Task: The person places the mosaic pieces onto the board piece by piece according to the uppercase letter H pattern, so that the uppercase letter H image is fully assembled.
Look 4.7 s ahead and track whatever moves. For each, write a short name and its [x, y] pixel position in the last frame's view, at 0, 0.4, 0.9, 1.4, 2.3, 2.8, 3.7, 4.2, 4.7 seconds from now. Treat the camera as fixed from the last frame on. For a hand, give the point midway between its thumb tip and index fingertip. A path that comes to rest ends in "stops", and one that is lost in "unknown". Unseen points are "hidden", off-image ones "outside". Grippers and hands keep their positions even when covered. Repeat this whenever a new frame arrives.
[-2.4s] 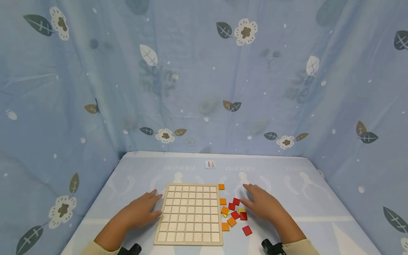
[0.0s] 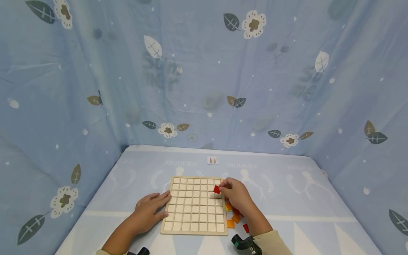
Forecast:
red square tile: [217, 190] [199, 184] [188, 183] [186, 183] [190, 186] stops
red square tile: [234, 202] [234, 202] [234, 202] [234, 202] [234, 202] [234, 202] [236, 202] [236, 199] [234, 191]
orange square tile: [228, 206] [228, 206] [228, 206] [228, 206] [228, 206] [228, 206] [228, 206] [233, 203] [237, 204]
right hand: [217, 189] [200, 183] [188, 182] [185, 182] [189, 184] [189, 183] [231, 199] [233, 203] [232, 192]

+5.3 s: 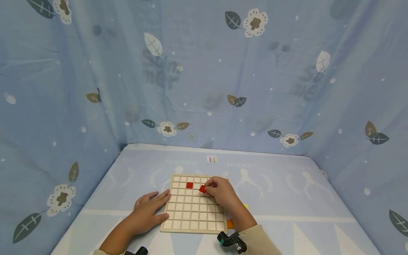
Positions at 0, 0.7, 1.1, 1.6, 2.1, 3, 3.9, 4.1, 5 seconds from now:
red square tile: [203, 189] [189, 188] [187, 192] stops
right hand: [203, 189] [189, 188] [186, 190] [186, 190] [187, 191] [194, 188] [236, 206] [237, 211] [235, 211]

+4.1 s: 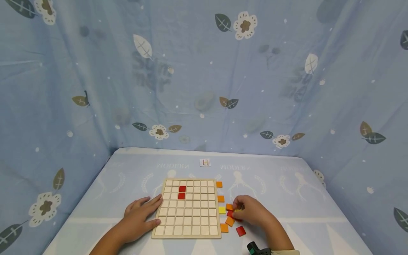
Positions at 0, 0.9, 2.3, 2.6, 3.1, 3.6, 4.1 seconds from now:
red square tile: [231, 214] [232, 213] [197, 202] [190, 200] [181, 202] stops
right hand: [231, 214] [228, 215] [197, 202] [189, 200] [181, 201] stops

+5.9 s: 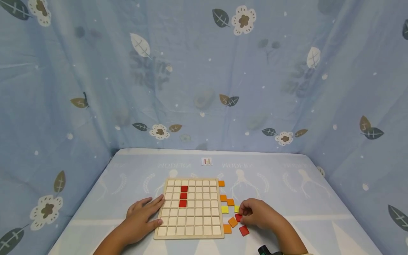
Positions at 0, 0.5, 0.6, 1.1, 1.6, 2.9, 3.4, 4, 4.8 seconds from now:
red square tile: [238, 217] [238, 216] [239, 216] [240, 216] [232, 207] [181, 208] [182, 212] stops
right hand: [239, 219] [237, 217] [237, 218] [238, 218] [231, 207] [181, 207] [181, 211] stops

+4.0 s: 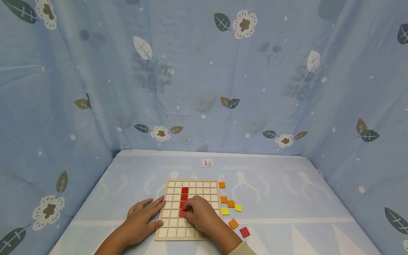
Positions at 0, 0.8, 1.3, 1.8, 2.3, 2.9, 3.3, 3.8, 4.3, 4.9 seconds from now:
red square tile: [245, 232] [245, 232] [245, 232] [245, 232] [244, 230] [244, 228] [228, 217] [211, 206] [186, 216] [182, 217]
right hand: [181, 215] [182, 215] [194, 212] [236, 228] [242, 234] [241, 226] [226, 216] [210, 205] [186, 216] [180, 216]

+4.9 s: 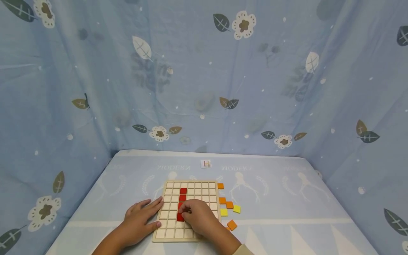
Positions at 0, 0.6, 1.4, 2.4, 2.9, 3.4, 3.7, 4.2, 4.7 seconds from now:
yellow square tile: [237, 209] [237, 209] [237, 209] [236, 207] [238, 208] [226, 202] [208, 206] [190, 204] [189, 206]
right hand: [178, 217] [178, 223] [176, 227] [231, 208] [233, 210] [225, 202] [207, 204] [189, 202] [187, 206]

